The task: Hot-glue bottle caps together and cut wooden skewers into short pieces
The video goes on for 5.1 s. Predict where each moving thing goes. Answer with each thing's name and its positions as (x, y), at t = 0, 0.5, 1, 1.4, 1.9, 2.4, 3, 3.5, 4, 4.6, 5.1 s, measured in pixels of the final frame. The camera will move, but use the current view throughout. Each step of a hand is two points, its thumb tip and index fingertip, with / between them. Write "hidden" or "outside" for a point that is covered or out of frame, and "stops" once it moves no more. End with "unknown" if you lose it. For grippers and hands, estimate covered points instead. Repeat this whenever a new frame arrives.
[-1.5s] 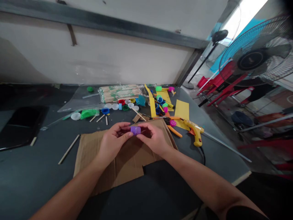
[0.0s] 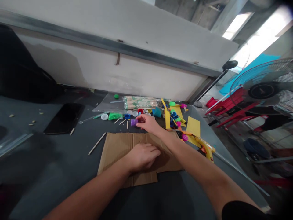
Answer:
white bottle cap: (147, 114) (147, 114) (147, 114) (147, 114) hidden hidden (146, 111) (143, 131) (148, 120) (148, 118) (148, 118)
left hand: (155, 156)/(159, 157) (156, 153)/(162, 152) (151, 140)/(149, 146) (149, 138)/(149, 145) (151, 139)/(145, 149) (154, 142)/(151, 146) (150, 138)/(151, 140) (146, 130)/(145, 129) (142, 130)/(142, 125) (144, 132)/(146, 129) (145, 133)/(148, 133)
right hand: (136, 125)/(135, 120) (139, 127)/(136, 120) (158, 115)/(155, 112) (149, 113)/(147, 111) (146, 109)/(144, 110) (147, 112)/(143, 114) (148, 112)/(148, 114) (146, 128)/(147, 130) (148, 124)/(149, 124) (182, 121)/(178, 119) (181, 122)/(178, 120)

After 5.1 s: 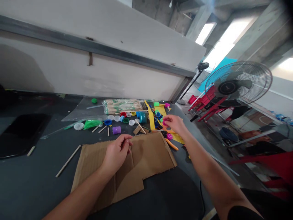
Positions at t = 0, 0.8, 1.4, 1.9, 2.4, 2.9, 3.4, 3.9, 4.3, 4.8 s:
pink bottle cap: (165, 122) (130, 140) (127, 138) (130, 141) (130, 140) (131, 140) (128, 131) (114, 122) stops
light green bottle cap: (158, 114) (158, 114) (158, 114) (166, 113) (164, 118) (162, 124) (137, 139) (142, 130) (137, 133) (131, 138)
light green bottle cap: (157, 112) (157, 112) (157, 112) (157, 112) (157, 116) (157, 121) (147, 123) (137, 126) (131, 128) (134, 136)
left hand: (128, 140)/(131, 138) (134, 142)/(130, 138) (131, 139)/(131, 135) (132, 141)/(134, 135) (132, 141)/(134, 134) (133, 141)/(130, 130) (131, 141)/(122, 124) (133, 143)/(133, 147) (136, 146)/(131, 156) (130, 142)/(133, 132)
right hand: (165, 122)/(161, 121) (160, 118)/(156, 118) (166, 116)/(163, 115) (165, 111)/(163, 112) unknown

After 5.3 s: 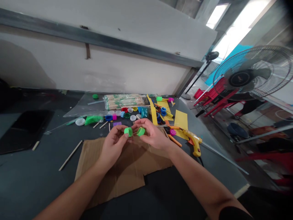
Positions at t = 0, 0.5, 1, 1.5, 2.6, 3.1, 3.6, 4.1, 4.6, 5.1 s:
light green bottle cap: (128, 131) (124, 135) (124, 137) (125, 140) (124, 139) (124, 139) (126, 141) (122, 138) (124, 134) (130, 134)
light green bottle cap: (141, 131) (138, 134) (132, 133) (134, 137) (134, 138) (132, 136) (134, 139) (132, 136) (139, 138) (138, 139)
left hand: (129, 133)/(128, 129) (123, 132)/(124, 130) (132, 134)/(133, 135) (136, 138)/(133, 139) (135, 139)/(135, 136) (136, 141)/(132, 135) (137, 142)/(134, 137) (133, 135)/(133, 135) (129, 137)/(130, 127) (133, 137)/(127, 129)
right hand: (141, 138)/(135, 125) (139, 140)/(135, 126) (135, 140)/(130, 127) (137, 134)/(136, 138) (138, 134)/(137, 138) (138, 133)/(135, 134) (137, 139)/(134, 138) (137, 134)/(134, 134) (141, 135)/(140, 136) (135, 134)/(133, 133)

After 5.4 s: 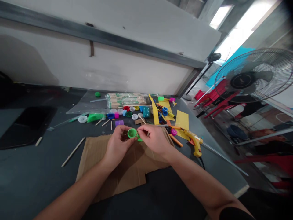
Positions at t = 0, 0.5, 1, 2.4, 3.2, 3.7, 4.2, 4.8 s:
light green bottle cap: (132, 133) (128, 129) (127, 128) (149, 159) (144, 157) stops
yellow hot glue gun: (195, 140) (195, 140) (203, 140) (154, 132) (149, 130) (149, 130) (146, 129) (146, 135)
orange-handled cutters: (172, 134) (172, 134) (172, 134) (172, 134) (169, 128) (184, 107) (178, 106) (169, 104)
left hand: (136, 137)/(130, 131) (132, 129)/(130, 128) (132, 128)/(130, 126) (149, 156)/(152, 159) (144, 156)/(149, 157) (144, 157)/(149, 158) (143, 157)/(148, 160) (146, 159)/(149, 161)
right hand: (140, 131)/(138, 134) (190, 128)/(194, 135) (200, 146)/(201, 149) (150, 138)/(144, 138) (178, 128)/(174, 125) (191, 107)/(191, 107) unknown

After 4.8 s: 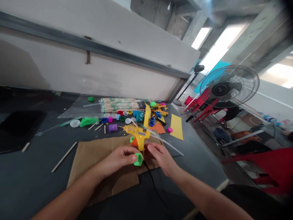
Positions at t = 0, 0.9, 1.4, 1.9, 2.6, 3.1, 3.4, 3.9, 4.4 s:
light green bottle cap: (138, 159) (129, 138) (126, 135) (126, 135) (126, 135) (125, 133) stops
yellow hot glue gun: (139, 134) (151, 131) (150, 137) stops
left hand: (139, 157)/(142, 161) (131, 139)/(132, 136) (125, 133)/(127, 134) (126, 133)/(127, 134) (127, 134)/(127, 133) (126, 133)/(126, 132) (125, 133)/(125, 131) stops
right hand: (147, 147)/(144, 150) (151, 138)/(146, 136) (147, 142)/(145, 145) (145, 139)/(146, 147) (145, 140)/(148, 147) (144, 140)/(149, 148) stops

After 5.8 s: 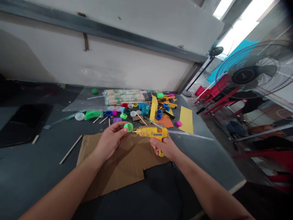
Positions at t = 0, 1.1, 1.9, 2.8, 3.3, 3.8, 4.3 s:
left hand: (130, 128)/(129, 124) (129, 128)/(128, 127) (130, 128)/(130, 132) (131, 129)/(132, 131) (131, 129)/(133, 130) (131, 129)/(133, 128) (130, 129)/(132, 125)

